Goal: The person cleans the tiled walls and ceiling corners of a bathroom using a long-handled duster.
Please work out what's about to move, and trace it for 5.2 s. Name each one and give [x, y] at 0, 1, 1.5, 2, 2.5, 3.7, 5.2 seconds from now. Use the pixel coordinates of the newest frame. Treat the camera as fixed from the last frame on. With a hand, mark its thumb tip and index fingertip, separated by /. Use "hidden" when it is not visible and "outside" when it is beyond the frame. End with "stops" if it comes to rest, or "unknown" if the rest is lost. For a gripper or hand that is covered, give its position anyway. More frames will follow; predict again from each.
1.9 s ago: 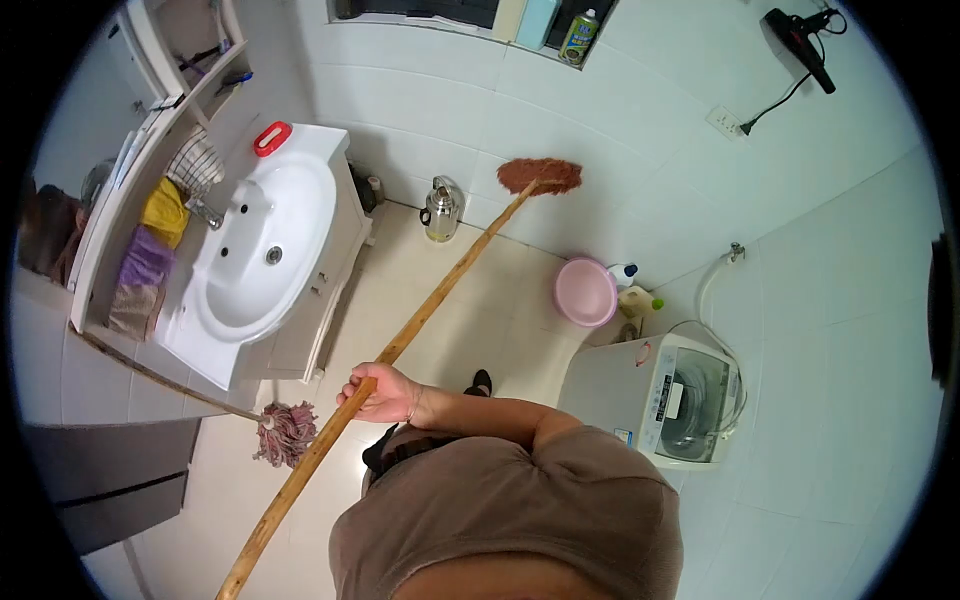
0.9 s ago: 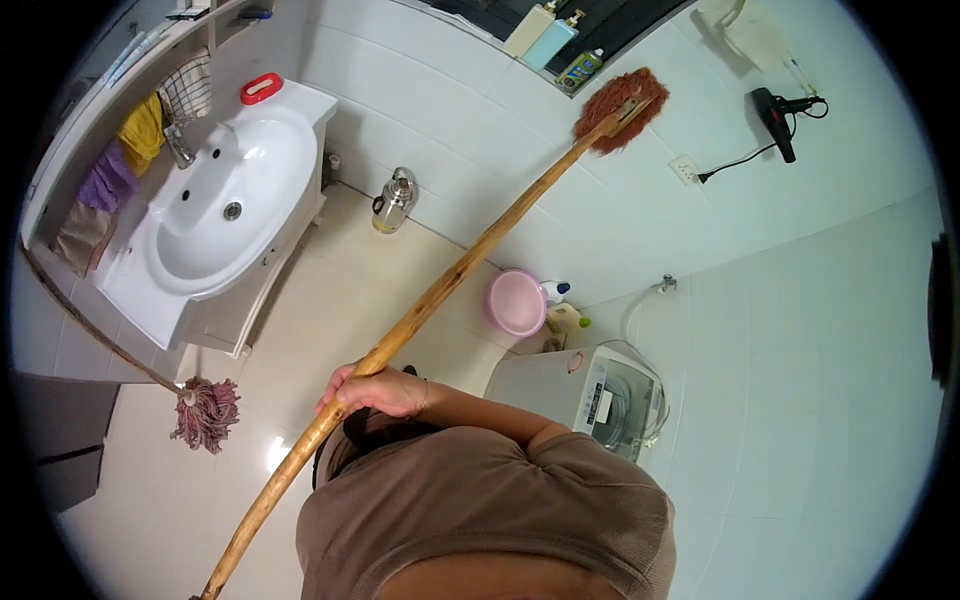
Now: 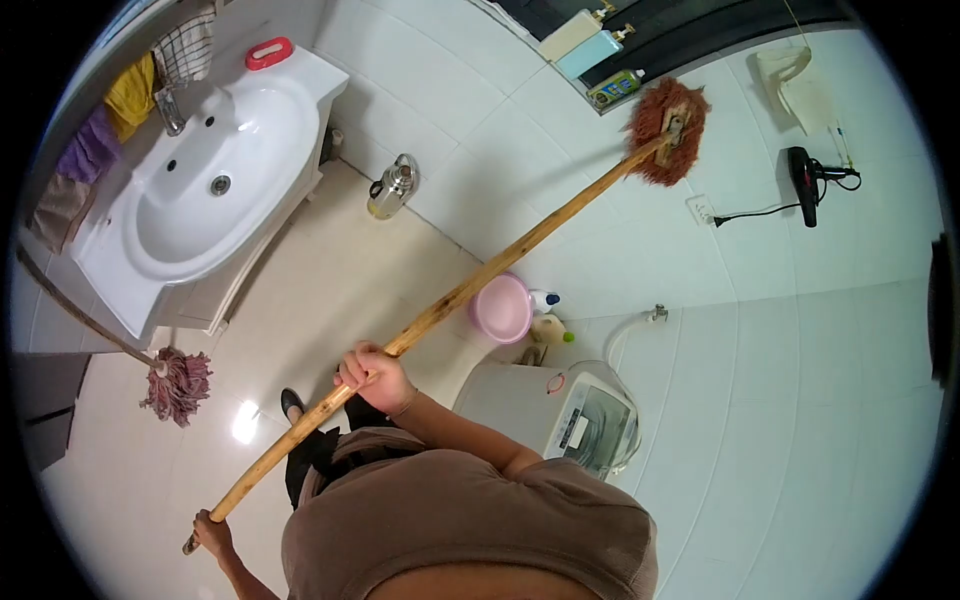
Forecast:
long wooden-handled duster with reddish-brown head: [462, 294] [366, 286] [385, 300] [403, 311] [364, 287] [339, 284] [288, 261]
left hand: [214, 515]/[212, 518] [164, 541]/[165, 544] [187, 545]/[186, 547] [175, 533]/[175, 533] [188, 564]/[189, 566] [187, 583]/[189, 586] [266, 577]/[266, 581]
right hand: [360, 357]/[371, 367] [277, 340]/[288, 352] [296, 351]/[308, 362] [325, 350]/[334, 361] [278, 357]/[290, 365] [264, 354]/[274, 361] [230, 339]/[238, 344]

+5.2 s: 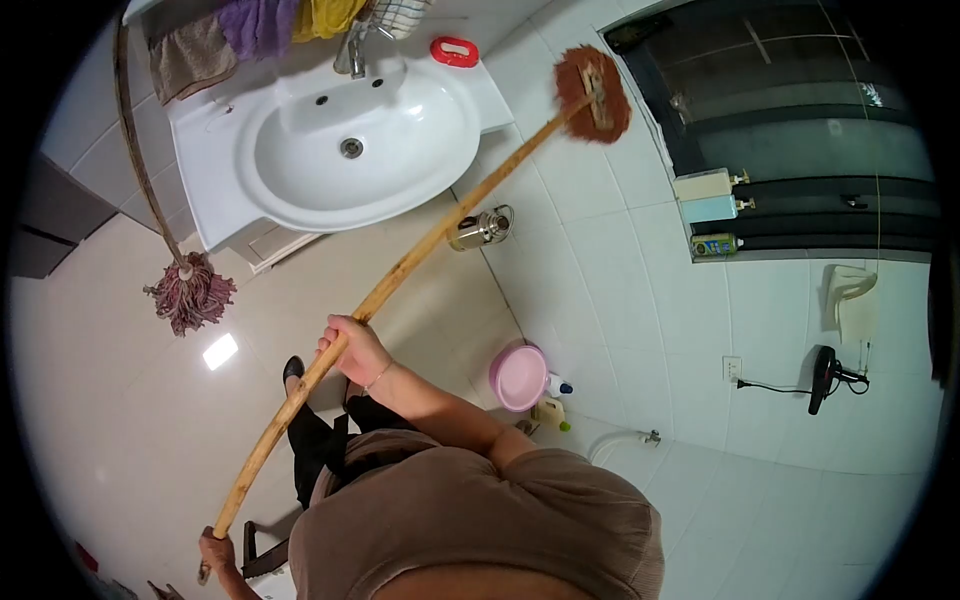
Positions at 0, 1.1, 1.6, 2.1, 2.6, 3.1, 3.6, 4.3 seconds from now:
long wooden-handled duster with reddish-brown head: [403, 268] [438, 327] [418, 372] [421, 303] [464, 201] [502, 189] [474, 251] [495, 258]
left hand: [218, 532]/[216, 535] [234, 551]/[221, 541] [142, 472]/[141, 475] [199, 565]/[201, 572] [314, 518]/[307, 519] [359, 486]/[353, 484] [386, 534]/[379, 535] [463, 529]/[451, 532]
right hand: [331, 320]/[339, 329] [377, 373]/[382, 371] [389, 361]/[394, 373] [359, 339]/[371, 348] [422, 275]/[427, 278] [483, 198]/[491, 201] [449, 283]/[456, 284] [485, 306]/[489, 303]

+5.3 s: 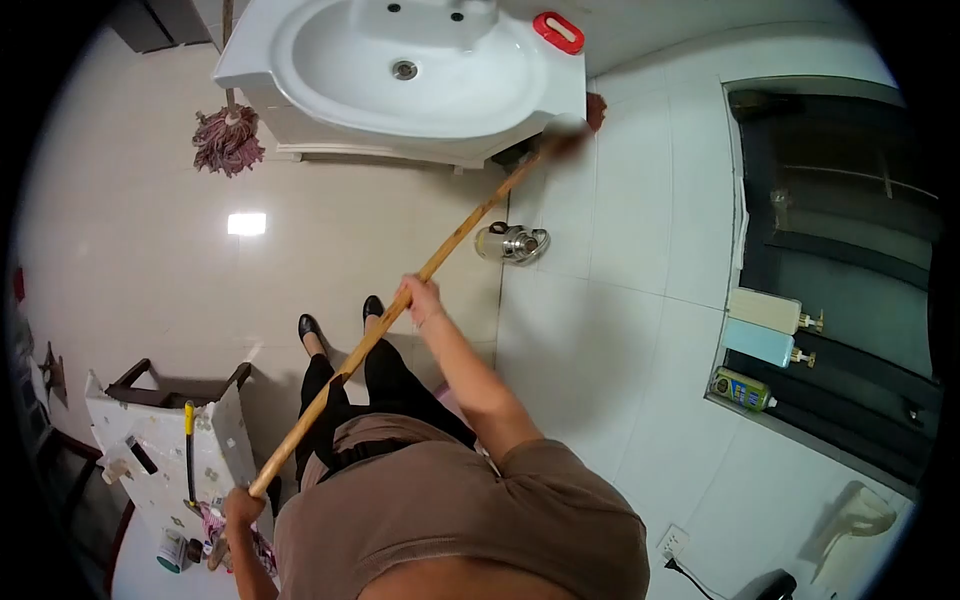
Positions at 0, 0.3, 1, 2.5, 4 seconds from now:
long wooden-handled duster with reddish-brown head: [425, 274] [412, 303] [388, 337] [404, 293] [355, 338]
left hand: [259, 501]/[252, 497] [248, 517]/[240, 512] [211, 521]/[206, 518] [190, 481]/[188, 482] [134, 449]/[131, 447]
right hand: [403, 280]/[408, 283] [390, 308]/[395, 314] [367, 334]/[373, 331] [365, 304]/[368, 312] [323, 336]/[322, 344]

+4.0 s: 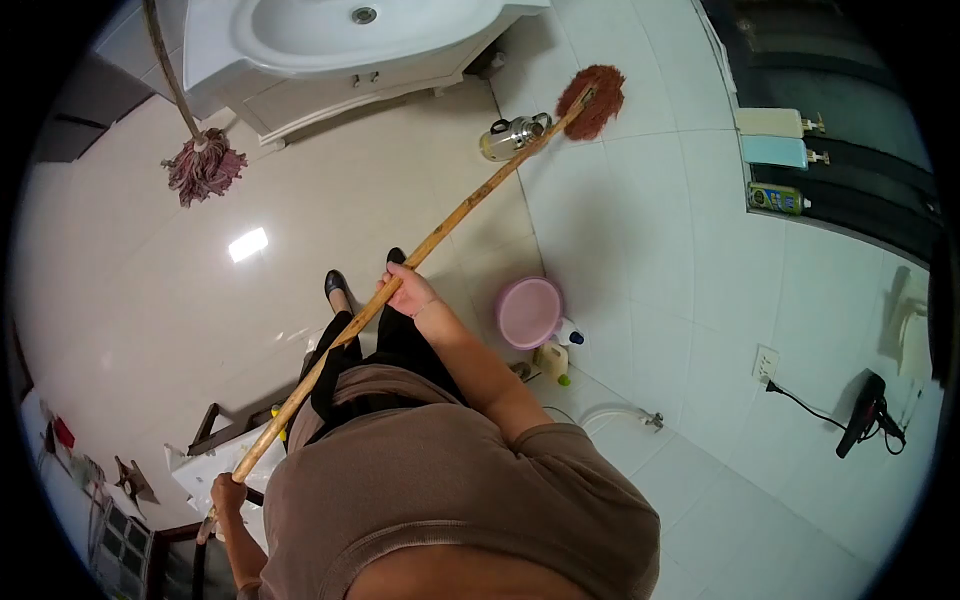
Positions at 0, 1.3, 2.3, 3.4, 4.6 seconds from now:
long wooden-handled duster with reddish-brown head: [418, 255] [478, 281] [522, 309] [493, 302] [572, 353]
left hand: [237, 481]/[234, 481] [127, 408]/[127, 413] [163, 362]/[158, 370] [43, 326]/[44, 348] [261, 177]/[250, 181]
right hand: [389, 262]/[391, 270] [384, 306]/[380, 318] [461, 343]/[463, 353] [498, 296]/[493, 315] [609, 360]/[600, 370]

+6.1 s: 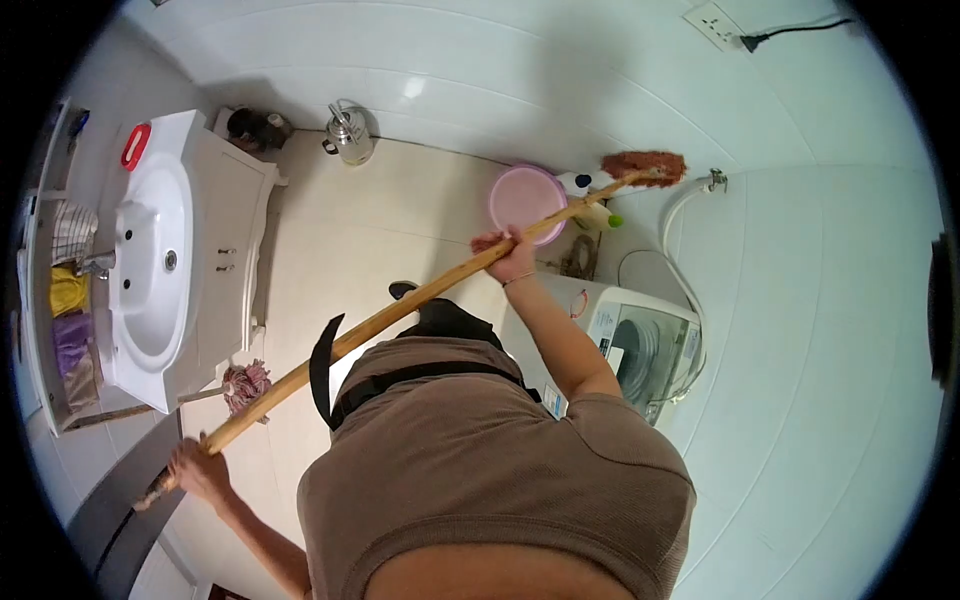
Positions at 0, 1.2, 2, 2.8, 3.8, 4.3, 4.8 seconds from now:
long wooden-handled duster with reddish-brown head: [446, 282] [328, 288] [261, 299] [243, 324] [331, 285] hidden hidden
left hand: [200, 436]/[198, 451] [163, 470]/[171, 489] unknown
right hand: [509, 226]/[503, 237] [370, 239]/[374, 248] [262, 289]/[250, 326] [276, 269]/[289, 276] [255, 423]/[256, 430] unknown

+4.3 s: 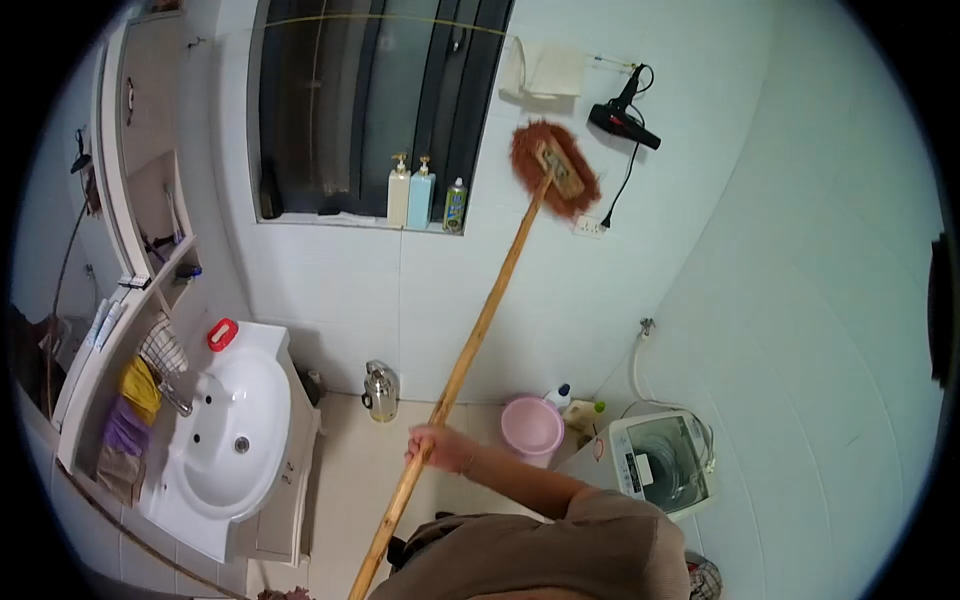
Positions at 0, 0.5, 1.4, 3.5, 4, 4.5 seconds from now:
long wooden-handled duster with reddish-brown head: hidden hidden [523, 207] [502, 209] hidden hidden

